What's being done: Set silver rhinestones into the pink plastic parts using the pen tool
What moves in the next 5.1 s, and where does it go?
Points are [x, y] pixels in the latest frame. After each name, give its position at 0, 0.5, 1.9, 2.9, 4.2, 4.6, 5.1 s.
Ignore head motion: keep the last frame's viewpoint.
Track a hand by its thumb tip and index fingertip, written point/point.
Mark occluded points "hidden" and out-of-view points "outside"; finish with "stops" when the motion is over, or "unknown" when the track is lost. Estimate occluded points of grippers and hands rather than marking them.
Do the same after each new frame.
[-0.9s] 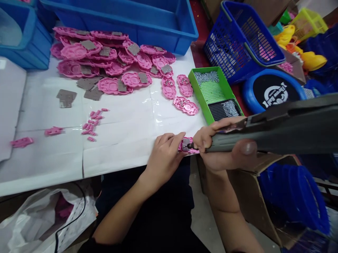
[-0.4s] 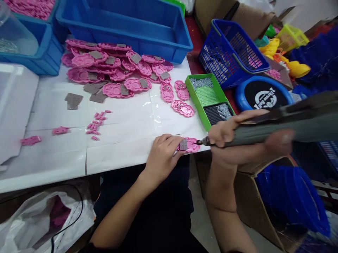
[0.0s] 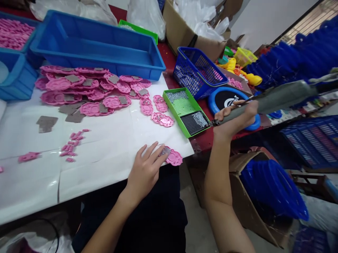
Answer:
grey-green electric screwdriver (pen tool): [267, 103] [263, 105] [233, 123] [230, 127] [211, 118] [211, 119] [213, 121]
left hand: [155, 162]/[169, 154] [169, 159]/[168, 155] [167, 155]/[170, 153] [172, 152]/[172, 153] [170, 153]/[171, 148] stops
right hand: [259, 101]/[237, 104] [256, 100]/[228, 103] [221, 127]/[198, 122] [220, 131]/[197, 128] [205, 120]/[186, 120] [207, 122]/[188, 121] [206, 123]/[190, 121]

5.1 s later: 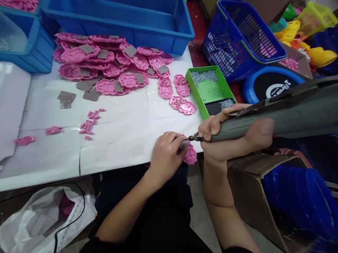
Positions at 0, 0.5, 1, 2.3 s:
grey-green electric screwdriver (pen tool): [275, 115] [275, 117] [262, 117] [325, 102]
pink plastic shell with grey cover: [188, 150] [188, 152] [188, 153] [150, 131]
left hand: [187, 145]/[188, 141] [186, 146]/[188, 141] [187, 147]/[187, 135] [152, 125]/[156, 118]
right hand: [264, 116]/[227, 110] [260, 117]/[229, 110] [253, 118]/[226, 111] [321, 102]/[293, 98]

